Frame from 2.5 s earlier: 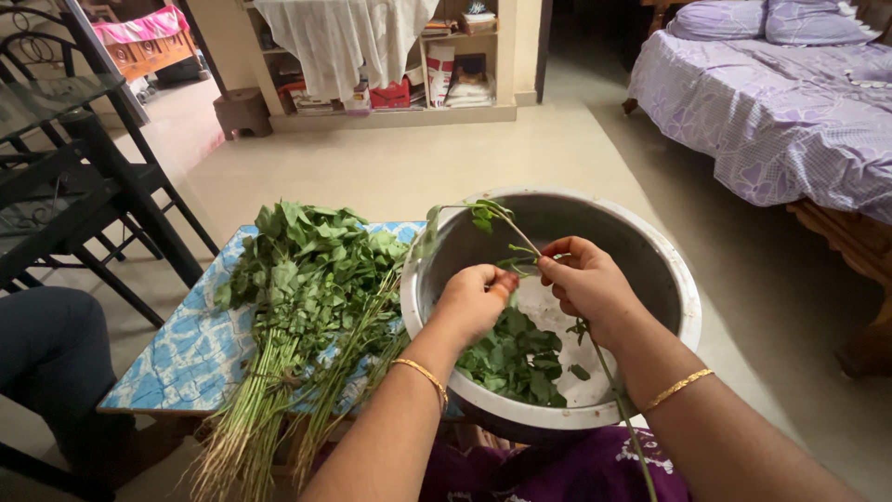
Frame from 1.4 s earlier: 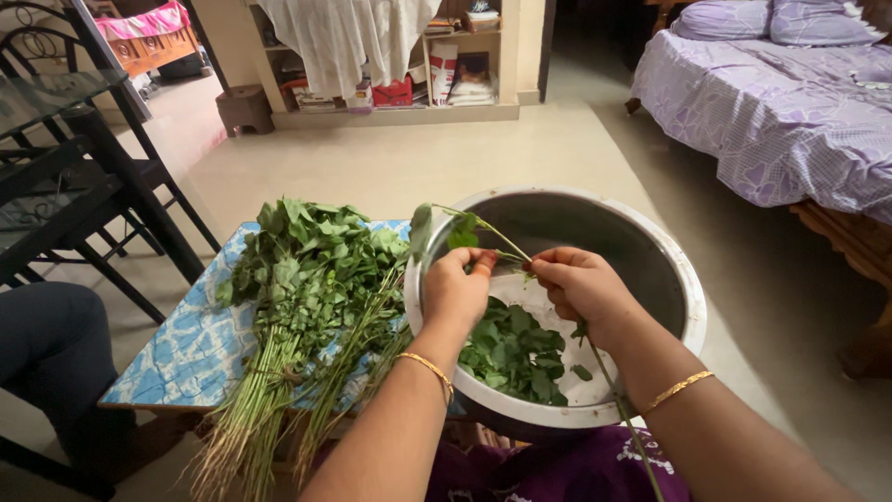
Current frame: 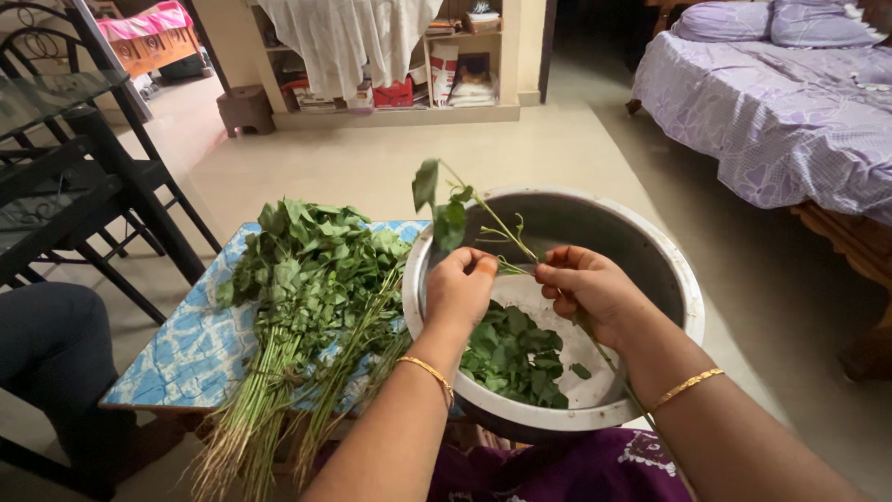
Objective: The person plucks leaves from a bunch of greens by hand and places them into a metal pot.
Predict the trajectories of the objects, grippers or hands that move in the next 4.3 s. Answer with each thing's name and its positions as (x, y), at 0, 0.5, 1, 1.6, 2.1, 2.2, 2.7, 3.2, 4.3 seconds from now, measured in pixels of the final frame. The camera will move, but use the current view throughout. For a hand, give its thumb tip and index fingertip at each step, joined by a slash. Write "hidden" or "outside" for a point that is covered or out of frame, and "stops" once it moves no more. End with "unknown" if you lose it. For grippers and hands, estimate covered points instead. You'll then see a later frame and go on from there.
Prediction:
long leafy green stem: (560, 286) (565, 278) (563, 272) (551, 282) (538, 293) (537, 294) (554, 283) (531, 312) (562, 310)
left hand: (493, 261)/(490, 264) (485, 260)/(482, 260) (492, 261)/(485, 268) (502, 260)/(500, 262) (518, 277)/(505, 295) (516, 273)/(519, 274) (491, 272)/(493, 267) (491, 246)/(495, 252) (506, 248)/(492, 240)
right hand: (541, 270)/(546, 262) (549, 264)/(556, 255) (549, 262)/(555, 252) (540, 272)/(542, 263) (517, 295)/(528, 261) (516, 290)/(525, 261) (538, 272)/(542, 250) (516, 308)/(513, 287) (530, 280)/(524, 264)

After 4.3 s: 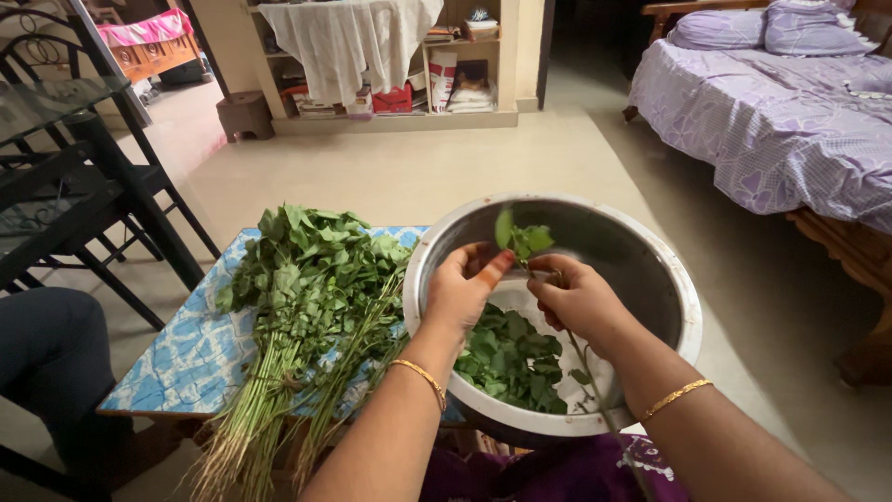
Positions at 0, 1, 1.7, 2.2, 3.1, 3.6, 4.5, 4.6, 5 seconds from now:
long leafy green stem: (562, 315) (563, 323) (574, 326) (574, 326) (582, 328) (583, 327) (580, 328) (578, 328) (585, 328)
left hand: (505, 253)/(492, 245) (467, 245)/(461, 244) (504, 252)/(494, 254) (477, 264)/(480, 254) (490, 255)/(484, 256) (478, 258)/(478, 264) (472, 244)/(466, 255) (465, 244)/(466, 262) (441, 236)/(452, 246)
right hand: (529, 284)/(524, 268) (509, 282)/(508, 285) (532, 283)/(534, 279) (535, 284)/(537, 279) (543, 280)/(546, 277) (551, 282)/(555, 270) (542, 290)/(547, 285) (539, 291)/(543, 286) (555, 291)/(559, 286)

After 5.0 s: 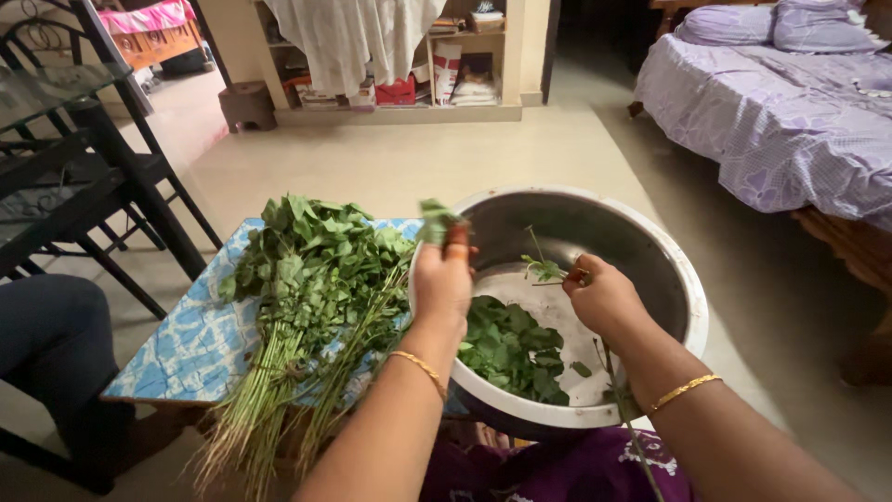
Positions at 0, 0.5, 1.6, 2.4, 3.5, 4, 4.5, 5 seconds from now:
long leafy green stem: (595, 323) (593, 332) (590, 322) (593, 326) (595, 331) (506, 276) (372, 263) hidden
left hand: (451, 229)/(462, 239) (500, 248)/(499, 266) (514, 259)/(510, 269) (491, 250)/(487, 245) (536, 261)/(540, 265) (511, 296)/(517, 295) (380, 248)/(382, 246) (369, 335)/(361, 323)
right hand: (565, 286)/(569, 281) (553, 286)/(562, 282) (543, 280)/(548, 274) (552, 281)/(557, 276) (614, 225)/(603, 241) (626, 221)/(584, 234) (574, 252)/(565, 260) (562, 272)/(563, 274)

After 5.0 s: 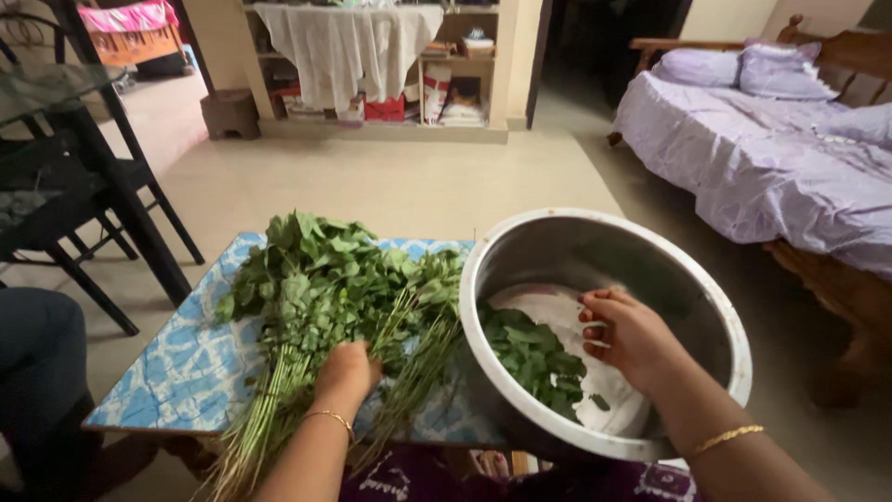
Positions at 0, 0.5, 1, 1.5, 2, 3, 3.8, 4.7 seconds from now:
long leafy green stem: hidden hidden (343, 339) (347, 333) (376, 266) (572, 286) (618, 288) (563, 294)
left hand: (378, 358)/(368, 345) (360, 329)/(357, 327) (357, 330)/(360, 323) (354, 344)/(371, 327) (390, 254)/(400, 242) (567, 302)/(567, 307) (416, 327)/(409, 317) (553, 287)/(534, 279)
right hand: (590, 299)/(589, 301) (575, 314)/(574, 317) (571, 317)/(569, 319) (570, 315)/(567, 319) (563, 314)/(559, 319) (589, 278)/(577, 280) (627, 276)/(624, 275) (563, 306)/(556, 301)

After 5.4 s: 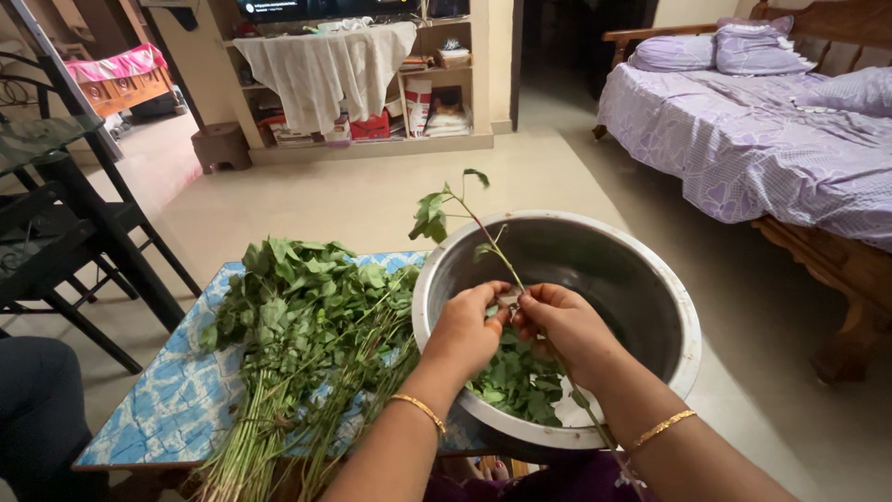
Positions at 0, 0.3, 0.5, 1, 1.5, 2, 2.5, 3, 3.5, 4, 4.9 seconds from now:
long leafy green stem: (527, 296) (529, 292) (522, 293) (522, 300) (533, 297) (529, 295) (537, 295) (523, 303) (510, 315) (512, 323) (518, 308)
left hand: (505, 308)/(504, 284) (495, 298)/(495, 293) (494, 288)/(489, 290) (448, 276)/(454, 274) (369, 322)/(362, 326) (494, 314)/(477, 297) (470, 294)/(467, 290) (474, 310)/(473, 309) (492, 321)/(486, 319) (490, 321)/(486, 322) (477, 306)/(472, 306)
right hand: (524, 297)/(516, 302) (528, 295)/(523, 301) (520, 301)/(514, 305) (520, 305)/(517, 309) (532, 302)/(527, 308) (531, 297)/(524, 300) (532, 304)/(530, 293) (521, 315)/(519, 299) (512, 326)/(510, 307) (514, 330)/(513, 311) (515, 306)/(514, 313)

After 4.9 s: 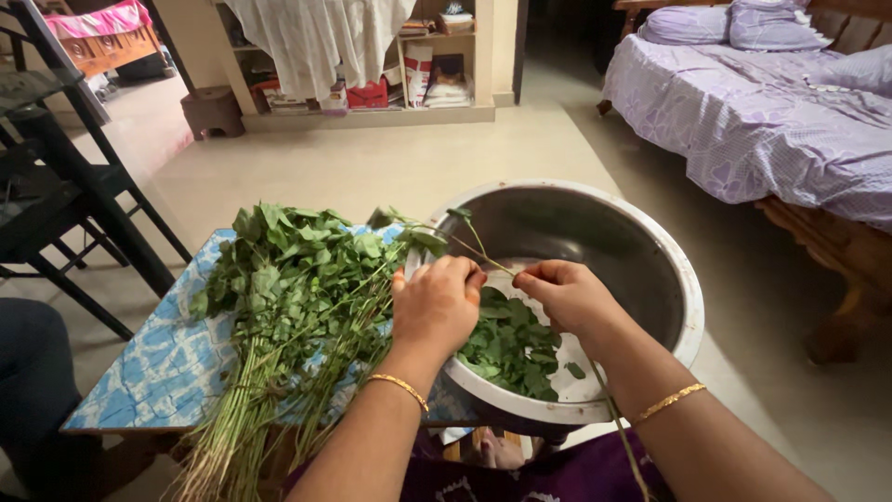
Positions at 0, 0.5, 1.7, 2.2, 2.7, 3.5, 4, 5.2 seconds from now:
long leafy green stem: (521, 279) (551, 272) (540, 283) (549, 273) (548, 280) (535, 294) (562, 308) (550, 308)
left hand: (479, 275)/(474, 276) (473, 276)/(472, 276) (469, 278)/(465, 275) (452, 261)/(447, 257) (501, 287)/(508, 269) (508, 297)/(508, 287) (489, 313)/(496, 308) (521, 323)/(516, 313)
right hand: (518, 277)/(516, 285) (546, 273)/(545, 280) (532, 282)/(544, 295) (546, 275)/(557, 287) (524, 283)/(522, 272) (529, 304)/(525, 302) (551, 318)/(549, 324) (526, 310)/(528, 310)

